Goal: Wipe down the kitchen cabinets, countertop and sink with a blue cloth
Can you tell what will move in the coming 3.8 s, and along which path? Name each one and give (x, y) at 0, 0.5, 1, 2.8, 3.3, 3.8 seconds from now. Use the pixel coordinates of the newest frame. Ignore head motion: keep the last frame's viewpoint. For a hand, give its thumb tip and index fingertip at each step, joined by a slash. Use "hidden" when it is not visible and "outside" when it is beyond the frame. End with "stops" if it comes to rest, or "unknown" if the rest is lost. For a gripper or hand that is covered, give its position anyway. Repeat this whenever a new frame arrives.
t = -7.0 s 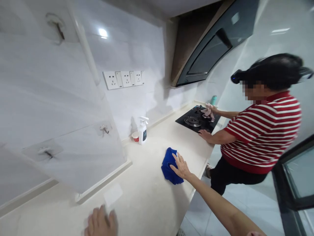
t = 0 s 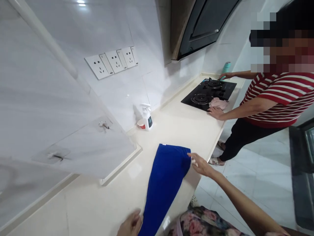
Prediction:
blue cloth: (166, 180) (166, 177) (158, 191) (141, 175) outside (181, 165)
left hand: (140, 212)/(139, 209) (154, 185)/(151, 182) (142, 186)/(142, 182) unknown
right hand: (192, 163)/(186, 157) (178, 176)/(181, 180) (177, 167)/(179, 172) (134, 182)/(135, 169) outside (175, 169)/(173, 159)

